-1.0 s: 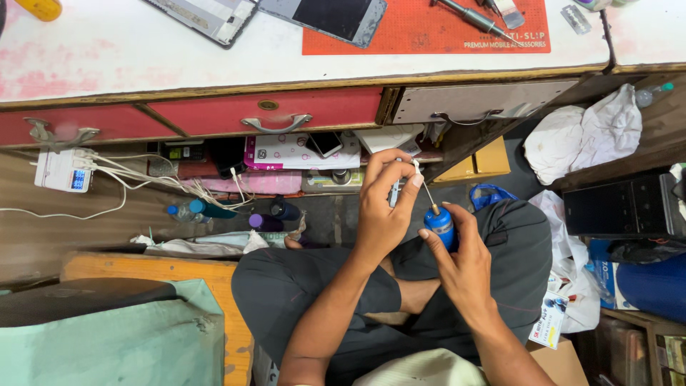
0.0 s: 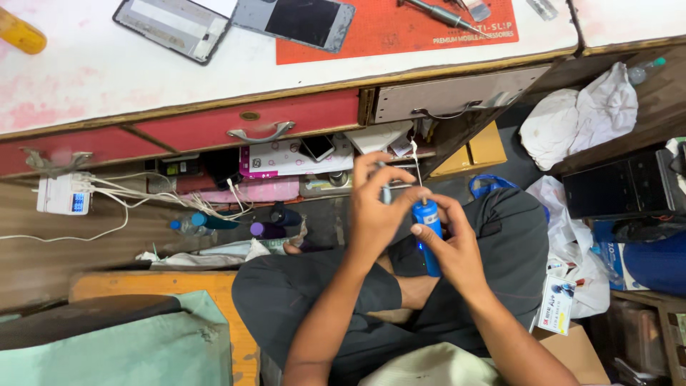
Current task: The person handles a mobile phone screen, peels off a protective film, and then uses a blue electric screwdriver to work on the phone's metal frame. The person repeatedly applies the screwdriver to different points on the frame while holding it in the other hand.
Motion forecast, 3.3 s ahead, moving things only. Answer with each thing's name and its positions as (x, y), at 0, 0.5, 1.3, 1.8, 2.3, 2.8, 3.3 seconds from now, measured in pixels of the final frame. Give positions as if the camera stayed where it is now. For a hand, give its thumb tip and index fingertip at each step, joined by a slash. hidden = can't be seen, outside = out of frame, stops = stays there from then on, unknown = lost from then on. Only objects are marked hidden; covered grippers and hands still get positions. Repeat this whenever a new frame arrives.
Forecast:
blue electric screwdriver: (428, 232) (419, 230) (425, 267) (442, 272) (439, 287) (414, 260) (405, 245)
metal phone frame: (385, 191) (403, 267) (401, 292) (416, 305) (407, 312) (393, 288) (387, 278)
small white scrap of adhesive film: (413, 145) (420, 124) (468, 150) (477, 145) (524, 93) (510, 109) (437, 205)
left hand: (424, 189)/(407, 179) (429, 196)/(435, 182) (428, 217)/(455, 233) (444, 220)/(471, 235) (448, 246)/(474, 257) (414, 217)/(440, 221) (405, 202)/(429, 203)
right hand: (413, 227)/(425, 196) (428, 207)/(432, 187) (470, 158)/(467, 152) (478, 139)/(477, 141) (532, 88)/(531, 84) (517, 113)/(525, 107) (441, 205)/(446, 201)

